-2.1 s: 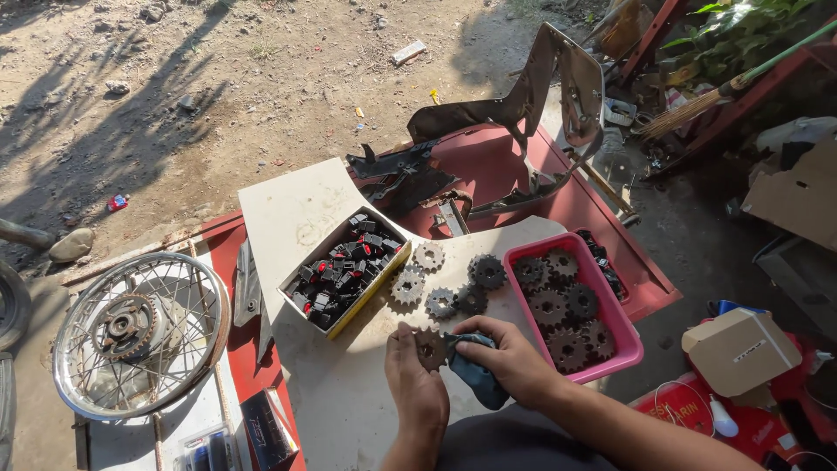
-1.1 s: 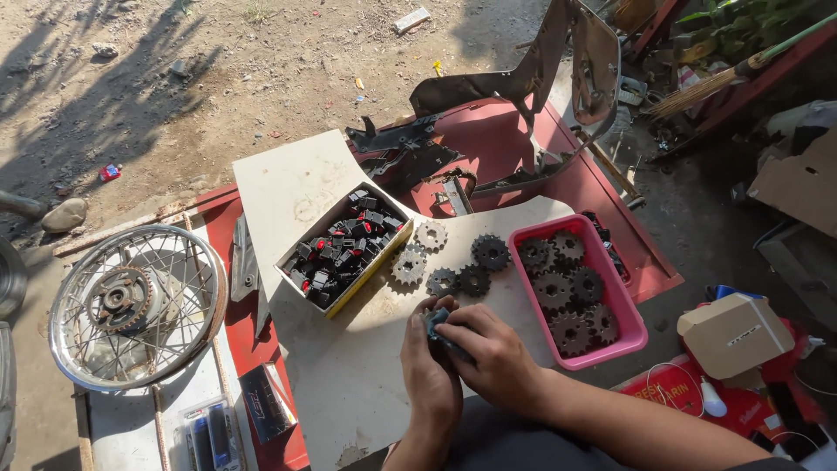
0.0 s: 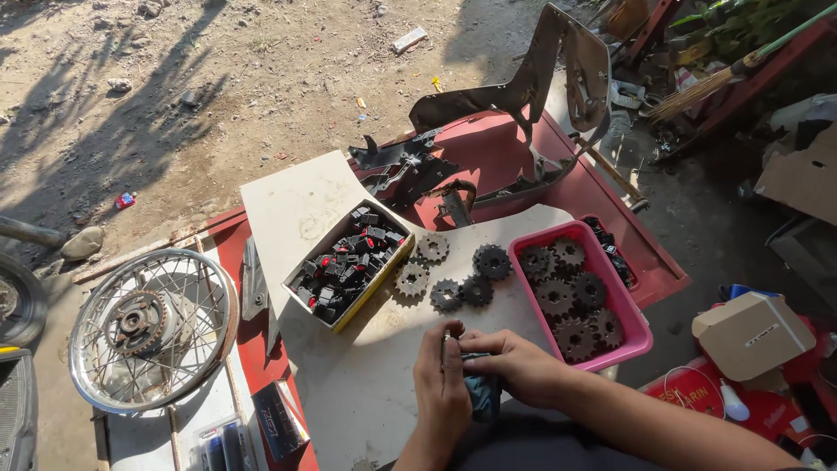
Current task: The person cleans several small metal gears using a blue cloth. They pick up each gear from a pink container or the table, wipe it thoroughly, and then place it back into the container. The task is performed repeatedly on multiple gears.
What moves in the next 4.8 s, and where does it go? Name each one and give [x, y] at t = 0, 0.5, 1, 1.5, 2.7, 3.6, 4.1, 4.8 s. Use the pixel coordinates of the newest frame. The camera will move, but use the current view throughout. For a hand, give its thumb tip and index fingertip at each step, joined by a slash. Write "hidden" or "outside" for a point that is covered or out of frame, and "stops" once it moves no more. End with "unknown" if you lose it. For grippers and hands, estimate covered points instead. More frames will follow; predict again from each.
blue cloth: [481, 390] [427, 337] [425, 343] [465, 300] [428, 345] [437, 335] [467, 315] [436, 351]
brownish silver metal gear: [445, 351] [422, 347] [418, 352] [431, 357] [424, 359] [432, 364] [438, 362] [430, 364]
left hand: [450, 343]/[461, 325] [398, 327]/[433, 304] [374, 335]/[427, 308] [387, 341]/[434, 316] [385, 337]/[441, 324] [380, 344]/[441, 327] [383, 344]/[446, 322] [386, 342]/[447, 321]
right hand: [465, 366]/[444, 359] [433, 348]/[415, 324] [432, 369]/[410, 354] [463, 309]/[446, 294] [441, 360]/[417, 345] [445, 349]/[424, 336] [473, 323]/[451, 307] [444, 362]/[420, 346]

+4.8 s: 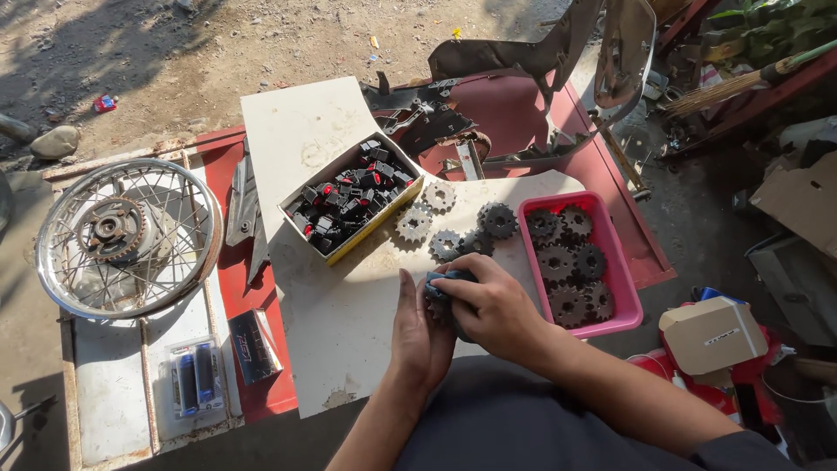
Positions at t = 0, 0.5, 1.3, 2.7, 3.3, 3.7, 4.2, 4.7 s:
blue cloth: [447, 289] [438, 298] [469, 348] [460, 291] [480, 313] [431, 330] [438, 307] [449, 322]
left hand: [397, 274]/[459, 264] [393, 268]/[449, 260] [390, 271]/[427, 260] [390, 282]/[438, 258] [389, 276]/[439, 253] [378, 279]/[432, 253] [379, 282]/[441, 258] [381, 279]/[445, 254]
right hand: [454, 301]/[433, 282] [447, 319]/[427, 300] [466, 340]/[449, 329] [455, 304]/[444, 282] [474, 296]/[464, 278] [443, 350]/[416, 327] [441, 312]/[427, 294] [446, 333]/[440, 307]

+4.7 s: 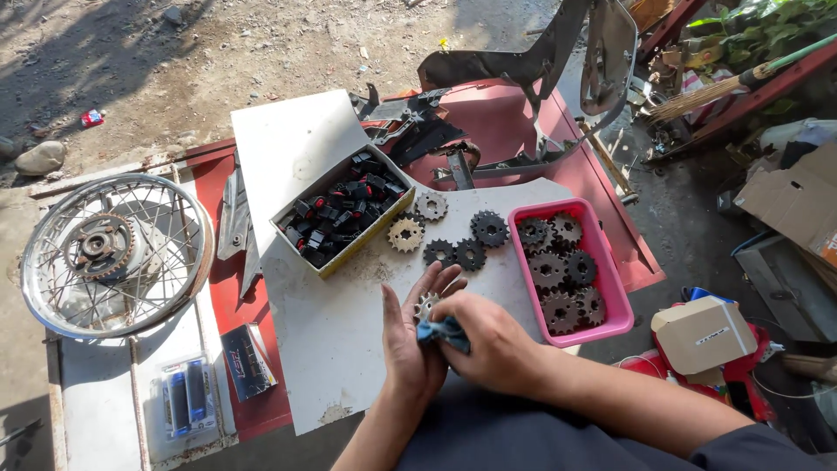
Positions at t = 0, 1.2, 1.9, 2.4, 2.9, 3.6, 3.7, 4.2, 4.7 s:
blue cloth: [445, 331] [451, 301] [461, 337] [469, 341] [488, 329] [491, 353] [492, 352] [479, 346] [470, 350]
brownish silver metal gear: [429, 311] [434, 320] [436, 326] [436, 318] [440, 324] [444, 313] [445, 320] [437, 320] [435, 328]
left hand: [377, 289]/[439, 263] [390, 286]/[453, 266] [392, 303]/[449, 270] [408, 309]/[444, 273] [412, 314]/[454, 276] [440, 325]/[436, 258] [426, 319]/[427, 257] [410, 277]/[431, 302] [419, 278]/[433, 315]
right hand: [442, 342]/[436, 316] [447, 310]/[443, 282] [466, 331]/[438, 327] [462, 328]/[447, 314] [477, 315]/[466, 310] [447, 334]/[447, 313] [453, 328]/[449, 316] [453, 330]/[446, 309] [457, 330]/[439, 329]

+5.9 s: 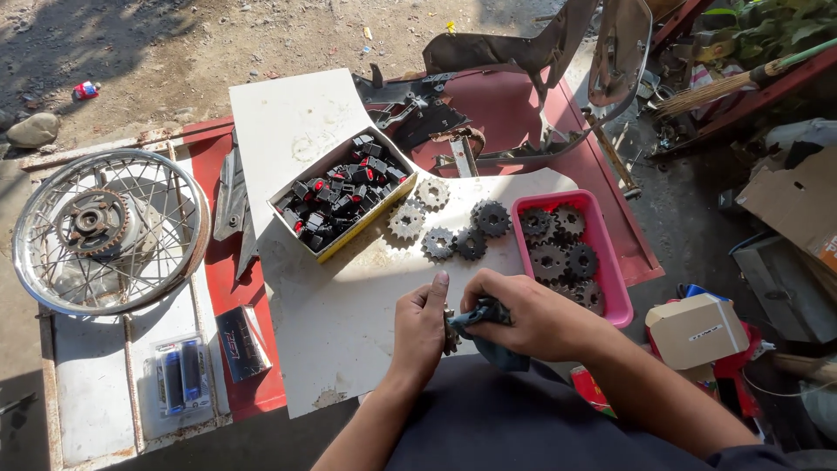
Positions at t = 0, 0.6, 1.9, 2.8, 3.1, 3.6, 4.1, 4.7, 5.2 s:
blue cloth: [492, 332] [507, 337] [514, 346] [510, 346] [523, 348] [599, 304] [575, 303] [576, 287] [565, 288]
brownish silver metal gear: [449, 331] [450, 336] [459, 353] [447, 312] [476, 310] [558, 258] [552, 254] stops
left hand: [443, 274]/[449, 317] [444, 279]/[447, 328] [442, 283]/[456, 340] [419, 262]/[445, 300] [461, 292]/[471, 292] [505, 298]/[504, 297] [507, 302]/[506, 300] [493, 253]/[476, 229] [497, 256]/[473, 216]
right hand: [471, 334]/[471, 308] [489, 338]/[490, 320] [493, 343]/[485, 342] [473, 315]/[462, 310] [491, 308]/[498, 320] [588, 261]/[586, 260] [557, 279]/[568, 244] [558, 259]/[570, 232] [579, 291]/[564, 261]

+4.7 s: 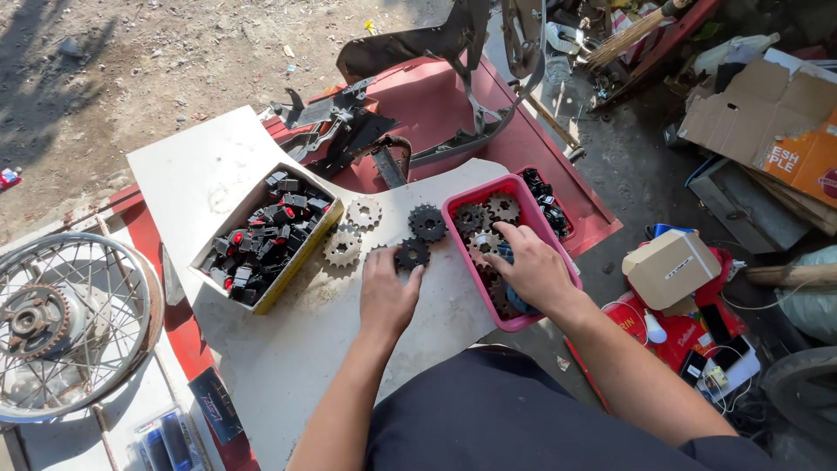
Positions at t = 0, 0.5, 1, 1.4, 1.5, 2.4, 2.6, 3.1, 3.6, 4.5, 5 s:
blue cloth: [513, 281] [498, 287] [380, 302] [369, 303] [356, 330] [356, 326] [368, 335] [396, 295] [361, 312] [364, 306] [358, 331]
black metal gear: [412, 254] [410, 258] [387, 315] [383, 321] [371, 328] [371, 335] [379, 329] [399, 315] [371, 302] [379, 318] [369, 299]
left hand: [420, 269]/[400, 247] [427, 269]/[398, 233] [358, 297]/[388, 289] [344, 306]/[378, 292] [325, 308]/[367, 286] [315, 312]/[372, 287] [315, 306]/[367, 279] [361, 293]/[379, 272] [325, 284]/[360, 260] [334, 285]/[375, 263] [321, 280]/[354, 257]
right hand: [489, 258]/[496, 227] [512, 287]/[491, 261] [392, 325]/[370, 297] [379, 320]/[356, 298] [363, 346]/[338, 323] [366, 348]/[338, 332] [382, 351]/[352, 333] [410, 307]/[382, 296] [369, 339]/[342, 320] [371, 316]/[350, 300] [370, 343]/[348, 327]

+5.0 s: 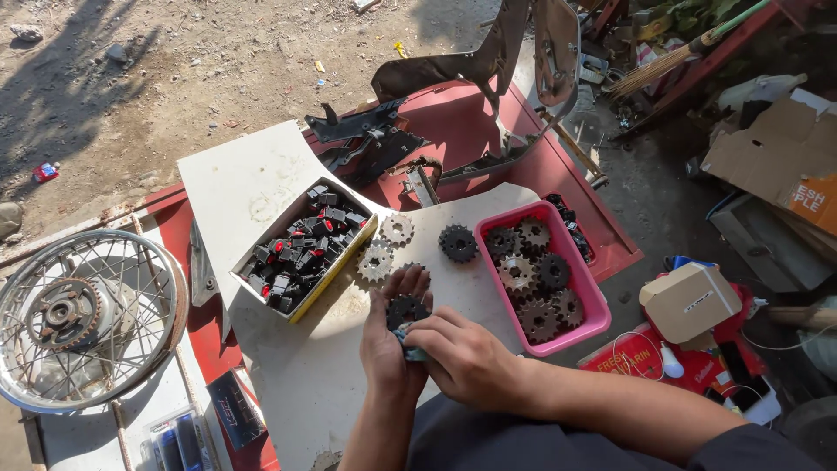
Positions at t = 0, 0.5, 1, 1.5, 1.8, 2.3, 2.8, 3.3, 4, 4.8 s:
blue cloth: [413, 345] [468, 335] [431, 350] [424, 349] [419, 348] [421, 365] [426, 355] [436, 318] [432, 342] [430, 350]
black metal gear: [407, 313] [420, 314] [423, 322] [412, 327] [417, 331] [418, 321] [415, 326] [419, 327] [418, 322] [406, 320]
left hand: [370, 293]/[400, 271] [389, 294]/[413, 278] [386, 306]/[429, 281] [347, 321]/[416, 288] [361, 310]/[431, 282] [350, 309]/[422, 282] [349, 313]/[420, 287] [354, 310]/[424, 283] [352, 309]/[426, 279] [340, 308]/[409, 276]
right hand: [423, 358]/[406, 341] [450, 327]/[449, 293] [440, 358]/[417, 343] [436, 360]/[413, 343] [426, 361]/[404, 340] [432, 380]/[411, 359] [436, 366]/[417, 352] [445, 322]/[425, 306] [443, 356]/[422, 340] [445, 360]/[423, 348]

